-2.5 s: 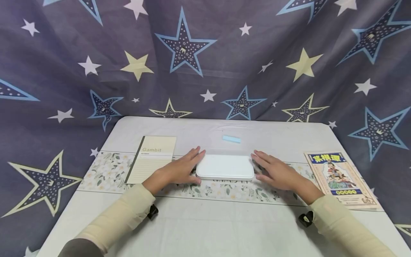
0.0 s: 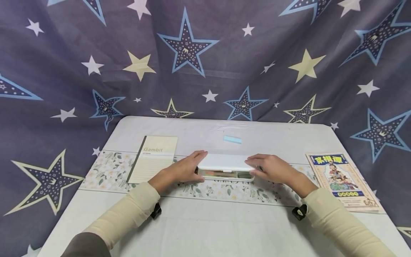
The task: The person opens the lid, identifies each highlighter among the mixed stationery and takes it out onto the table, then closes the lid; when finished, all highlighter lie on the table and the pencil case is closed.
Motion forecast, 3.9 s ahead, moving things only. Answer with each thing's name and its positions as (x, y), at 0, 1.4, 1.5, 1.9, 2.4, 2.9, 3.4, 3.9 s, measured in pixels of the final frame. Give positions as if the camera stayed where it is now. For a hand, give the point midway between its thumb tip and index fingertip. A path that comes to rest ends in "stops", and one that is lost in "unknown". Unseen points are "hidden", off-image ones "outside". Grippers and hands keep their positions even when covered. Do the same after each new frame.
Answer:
white pencil case lid: (225, 162) (227, 149) (227, 148) (226, 146) stops
right hand: (243, 167) (247, 143) (247, 142) (246, 139) (246, 137) (247, 138) (249, 140) (237, 150)

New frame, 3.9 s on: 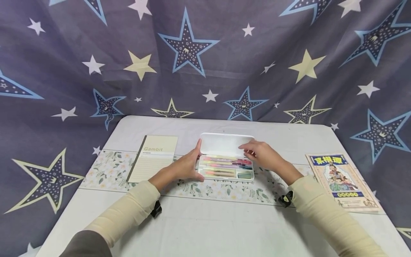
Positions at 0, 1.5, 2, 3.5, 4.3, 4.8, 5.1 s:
yellow highlighter: (222, 157) (222, 157) (222, 157) (243, 157) (267, 161) (275, 163) (276, 163)
right hand: (237, 150) (228, 158) (228, 158) (250, 160) (274, 161) (282, 164) (282, 164)

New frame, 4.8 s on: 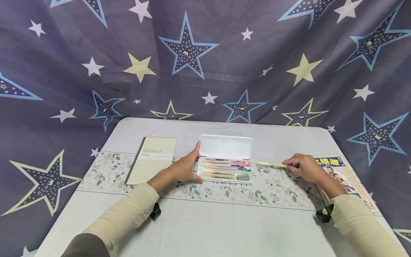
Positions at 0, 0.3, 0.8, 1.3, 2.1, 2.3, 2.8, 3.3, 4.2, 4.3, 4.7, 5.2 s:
right hand: (280, 165) (280, 166) (279, 165) (279, 162) (253, 159) (246, 160) (234, 164) (229, 168) (229, 169) (229, 169) (230, 168) (236, 166)

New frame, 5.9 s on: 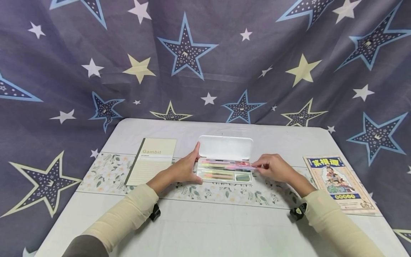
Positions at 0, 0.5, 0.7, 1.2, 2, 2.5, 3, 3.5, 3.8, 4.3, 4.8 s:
pink highlighter: (242, 165) (255, 165) (260, 165) (269, 167) (274, 169) stops
right hand: (249, 167) (262, 166) (267, 165) (276, 167) (281, 169) (281, 170) (280, 168) (269, 164) (261, 162) (246, 161) (232, 163)

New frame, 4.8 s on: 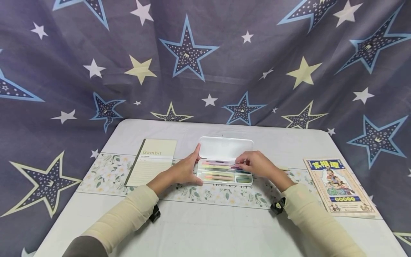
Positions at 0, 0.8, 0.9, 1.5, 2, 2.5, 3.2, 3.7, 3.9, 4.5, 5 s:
yellow highlighter: (220, 167) (220, 168) (220, 168) (220, 168) (223, 166) (232, 165) (254, 164) (268, 164) (270, 164) (273, 165) (274, 165)
right hand: (232, 164) (222, 167) (222, 167) (222, 167) (228, 165) (239, 164) (260, 163) (273, 164) (276, 164) (280, 165) (280, 165)

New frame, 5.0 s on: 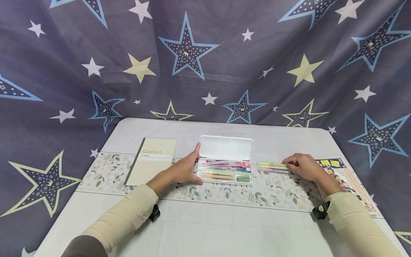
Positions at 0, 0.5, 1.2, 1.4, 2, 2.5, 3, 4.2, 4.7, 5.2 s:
pink highlighter: (220, 163) (220, 163) (220, 163) (220, 163) (220, 163) (220, 163) (219, 163) (221, 164) (230, 163) (240, 163)
right hand: (280, 164) (278, 162) (258, 159) (253, 158) (235, 158) (226, 159) (222, 162) (225, 163) (235, 163) (248, 164)

